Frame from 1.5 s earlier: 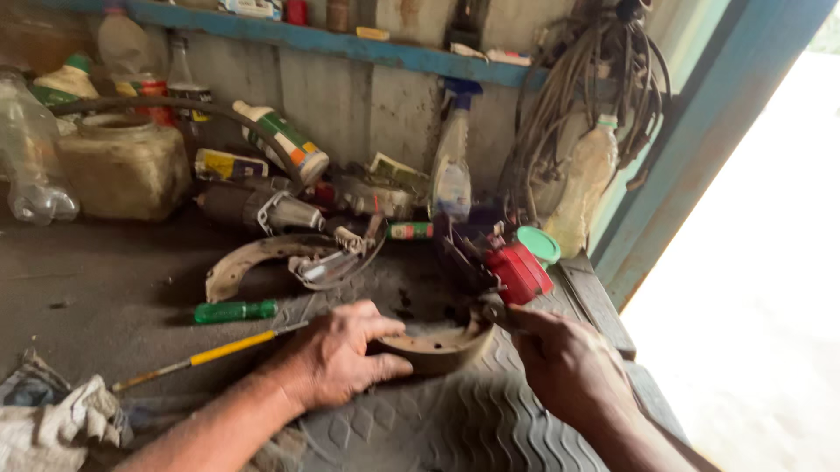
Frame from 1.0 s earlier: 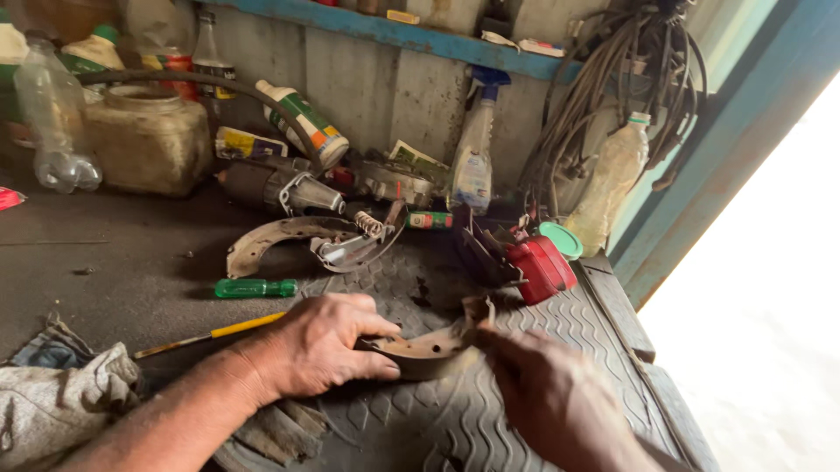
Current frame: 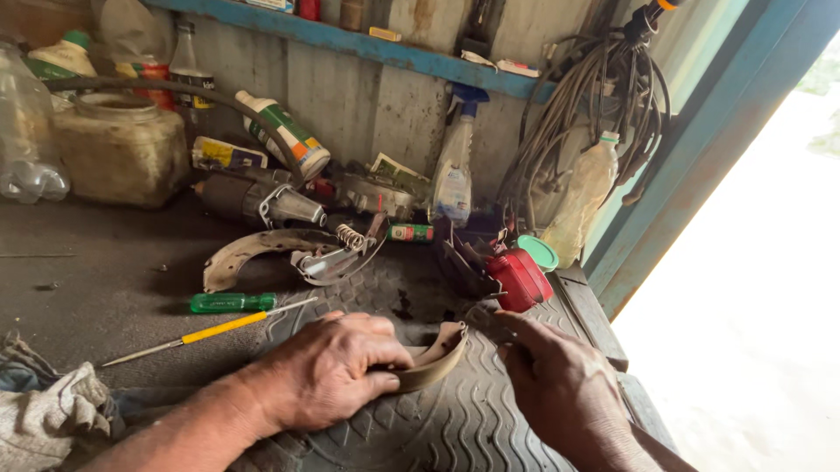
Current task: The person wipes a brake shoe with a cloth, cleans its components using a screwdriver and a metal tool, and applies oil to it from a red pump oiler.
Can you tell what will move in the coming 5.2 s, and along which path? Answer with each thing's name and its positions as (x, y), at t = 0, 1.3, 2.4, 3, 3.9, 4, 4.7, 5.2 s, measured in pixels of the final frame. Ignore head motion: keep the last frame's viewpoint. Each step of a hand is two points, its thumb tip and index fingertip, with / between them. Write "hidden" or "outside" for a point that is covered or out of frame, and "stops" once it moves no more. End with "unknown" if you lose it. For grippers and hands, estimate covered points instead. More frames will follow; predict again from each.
rusty curved brake shoe: (428, 367) (412, 354) (401, 365) (414, 366) (404, 375) (416, 363) (402, 384) (403, 373)
long flat metal blade: (577, 391) (571, 401) (562, 438) (536, 450) (510, 448) (520, 461) (551, 462) (584, 454)
left hand: (400, 386)/(408, 367) (385, 375)/(366, 335) (380, 398)/(351, 363) (350, 400)/(340, 362) (362, 413)/(343, 375) (366, 414)/(350, 374) (366, 415)/(347, 376) (357, 404)/(345, 370)
right hand: (502, 347)/(498, 314) (470, 349)/(451, 316) (451, 385)/(433, 340) (439, 399)/(417, 360) (424, 402)/(404, 358) (420, 410)/(400, 362) (438, 400)/(415, 356) (454, 386)/(437, 351)

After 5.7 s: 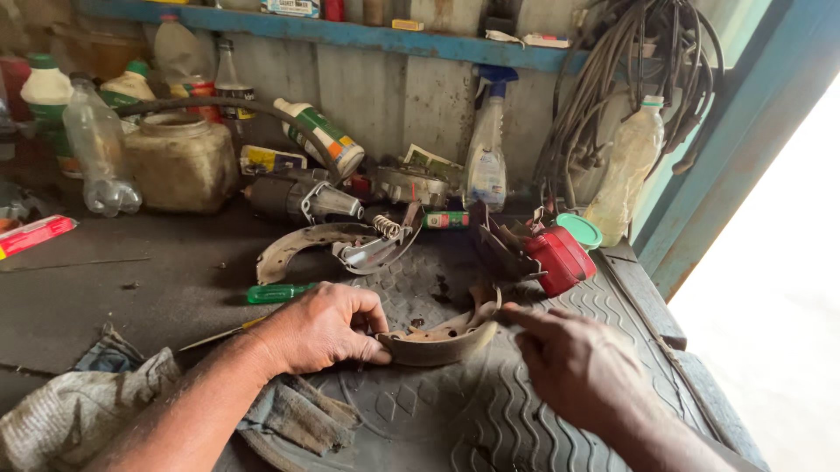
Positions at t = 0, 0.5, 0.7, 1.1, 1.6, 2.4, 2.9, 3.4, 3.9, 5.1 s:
long flat metal blade: (630, 397) (631, 391) (626, 390) (643, 395) (630, 400) (644, 384) (639, 352) (643, 335) (697, 291) (690, 244)
left hand: (385, 366)/(380, 339) (431, 361)/(437, 345) (400, 352)/(411, 340) (390, 350)/(406, 335) (390, 352)/(404, 331) (408, 360)/(422, 345) (407, 365)/(420, 347) (406, 338)/(393, 290) (478, 368)/(472, 324) (393, 368)/(420, 315)
right hand: (519, 342)/(502, 311) (514, 332)/(487, 303) (511, 340)/(491, 309) (513, 332)/(489, 299) (510, 339)/(488, 306) (521, 330)/(500, 301) (529, 327)/(509, 305) (541, 323)/(517, 302) (662, 262)/(672, 246) (559, 303)/(558, 288)

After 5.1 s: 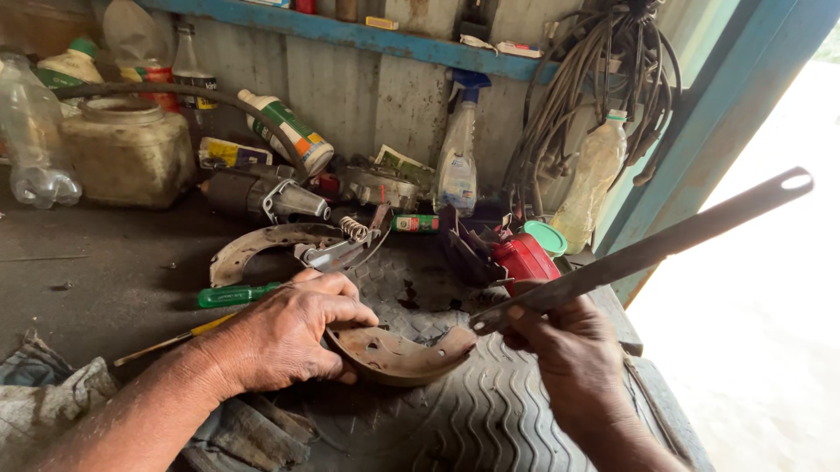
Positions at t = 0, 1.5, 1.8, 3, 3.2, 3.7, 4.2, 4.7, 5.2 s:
rusty curved brake shoe: (398, 361) (402, 367) (400, 364) (394, 366) (401, 358) (402, 356) (412, 372) (414, 374) (408, 369)
long flat metal blade: (643, 254) (638, 256) (648, 258) (592, 380) (612, 355) (608, 340) (643, 363) (587, 425) (644, 413)
left hand: (346, 376)/(378, 320) (332, 364)/(375, 320) (334, 363)/(369, 321) (384, 270)/(396, 246) (380, 268)/(390, 246) (390, 274)/(397, 238) (405, 280)/(417, 247) (409, 281)/(421, 254) (404, 272)/(417, 249)
right hand: (518, 309)/(518, 294) (512, 307)/(509, 301) (521, 303)/(519, 296) (516, 339)/(509, 312) (542, 327)/(527, 299) (607, 289)/(564, 253) (618, 375)/(594, 323) (512, 432)/(468, 393) (488, 427)/(434, 378)

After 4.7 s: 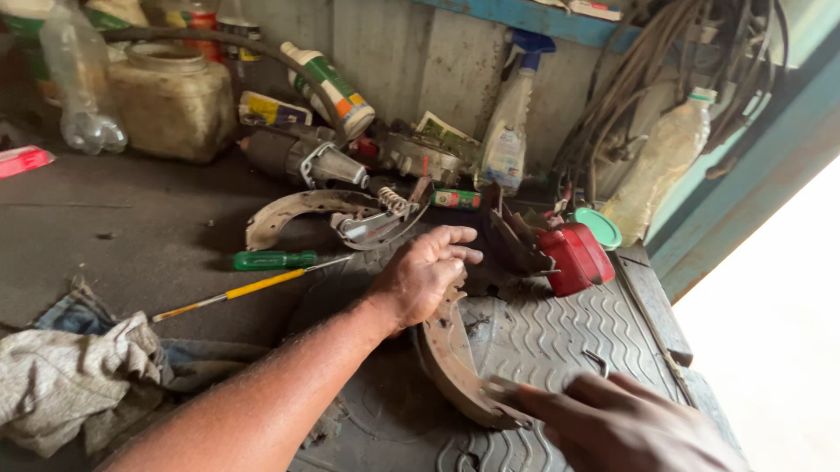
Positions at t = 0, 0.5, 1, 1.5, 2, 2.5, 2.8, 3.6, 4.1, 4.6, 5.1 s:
rusty curved brake shoe: (453, 361) (448, 356) (442, 355) (435, 348) (440, 339) (428, 335) (433, 337) (434, 338) (438, 336) (447, 343) (437, 339)
long flat metal blade: (643, 446) (722, 451) (661, 447) (656, 424) (641, 391) (617, 402) (604, 371) (618, 397) (610, 371) (615, 322) (690, 420)
left hand: (457, 265)/(471, 237) (454, 255)/(469, 232) (444, 239)/(456, 233) (440, 227)/(452, 233) (417, 205)/(447, 226) (406, 203)/(440, 227) (403, 201)/(436, 224) (412, 199)/(439, 217) (417, 199)/(436, 211) (419, 201)/(440, 216) (420, 201)/(441, 237)
right hand: (555, 438)/(512, 391) (535, 433)/(479, 373) (535, 430)/(479, 382) (488, 385)/(455, 358) (485, 349)/(441, 323) (453, 341)/(424, 321) (458, 321)/(426, 297) (455, 339)/(433, 313) (443, 336)/(433, 316) (474, 306)/(455, 308) (504, 385)/(464, 363)

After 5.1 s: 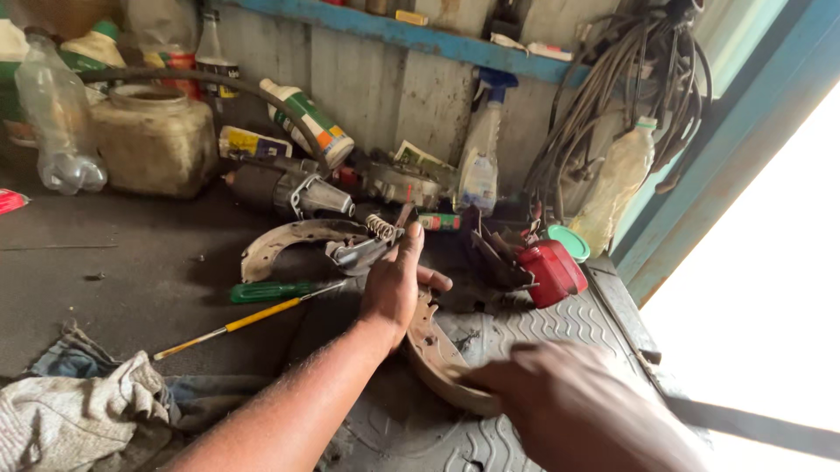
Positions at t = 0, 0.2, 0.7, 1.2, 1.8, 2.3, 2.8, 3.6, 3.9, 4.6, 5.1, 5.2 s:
rusty curved brake shoe: (434, 358) (434, 364) (442, 368) (443, 370) (442, 364) (443, 367) (444, 364) (448, 367) stops
long flat metal blade: (672, 410) (675, 409) (676, 397) (644, 395) (670, 425) (634, 390) (637, 381) (755, 442) (735, 429) (763, 444) (751, 425) (742, 422)
left hand: (411, 227)/(430, 260) (414, 232)/(427, 235) (424, 230)/(434, 234) (430, 232)/(437, 243) (427, 230)/(436, 236) (433, 234)/(445, 243) (424, 226)/(436, 233) (432, 228)/(446, 236) (443, 232)/(448, 235) (452, 239)/(454, 240) (456, 235)/(455, 229) (454, 236)/(450, 221)
right hand: (505, 395)/(465, 377) (508, 397)/(483, 381) (513, 382)/(486, 369) (493, 365)/(465, 350) (508, 387)/(473, 359) (486, 354)/(463, 333) (487, 357)/(457, 343) (556, 408)/(541, 393) (548, 393)/(533, 385) (557, 414)/(540, 401) (553, 416)/(551, 404) (553, 420)/(543, 405)

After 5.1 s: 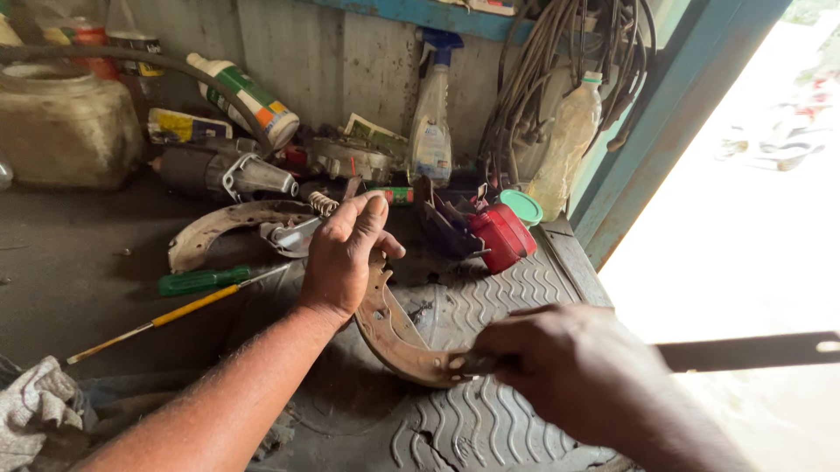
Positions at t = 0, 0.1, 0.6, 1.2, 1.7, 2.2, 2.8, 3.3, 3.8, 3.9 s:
rusty curved brake shoe: (392, 341) (390, 340) (387, 342) (380, 338) (388, 336) (397, 334) (390, 323) (391, 329) (387, 328) (385, 333)
long flat metal blade: (663, 357) (656, 355) (667, 371) (600, 368) (605, 370) (640, 395) (574, 361) (602, 367) (591, 368) (561, 359)
left hand: (378, 200)/(386, 196) (377, 202)/(379, 188) (376, 219)/(382, 208) (368, 235)/(375, 219) (365, 231)/(370, 216) (359, 224)/(359, 239) (342, 216)/(362, 237) (335, 215)/(356, 237) (329, 217)/(354, 245) (336, 215)/(357, 245)
right hand: (483, 372)/(482, 361) (484, 376)/(476, 364) (490, 374)/(482, 365) (431, 366)/(417, 370) (438, 365)/(416, 358) (466, 373)/(449, 357) (433, 356)/(418, 342) (433, 353)/(431, 346) (420, 356)/(406, 346) (411, 352)/(391, 337)

